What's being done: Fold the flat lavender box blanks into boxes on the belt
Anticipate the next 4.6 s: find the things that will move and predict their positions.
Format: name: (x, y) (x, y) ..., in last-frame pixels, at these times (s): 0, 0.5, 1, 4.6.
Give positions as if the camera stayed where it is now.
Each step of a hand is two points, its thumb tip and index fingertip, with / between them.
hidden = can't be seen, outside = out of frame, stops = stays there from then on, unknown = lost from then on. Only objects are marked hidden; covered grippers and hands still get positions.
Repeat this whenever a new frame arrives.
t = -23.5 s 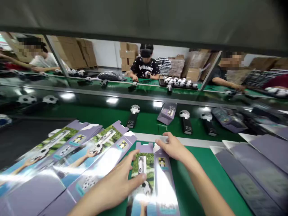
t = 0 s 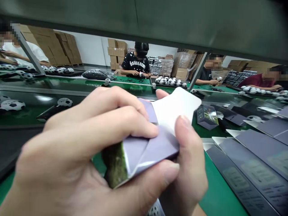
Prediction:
lavender printed box: (146, 138) (135, 148) (169, 103) hidden
right hand: (181, 111)/(160, 90) (128, 156)/(132, 149) (166, 116)/(175, 101) (175, 112)/(212, 81)

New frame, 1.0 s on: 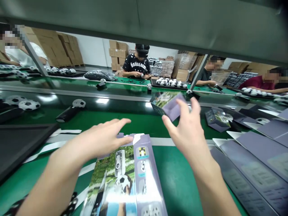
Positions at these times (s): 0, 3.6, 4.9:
lavender printed box: (169, 104) hidden (214, 120)
lavender printed box: hidden (178, 101) (143, 115)
left hand: (133, 136)/(127, 120) (141, 141)/(138, 114) unknown
right hand: (166, 117)/(176, 102) (175, 113)/(211, 83) (140, 149)/(144, 136)

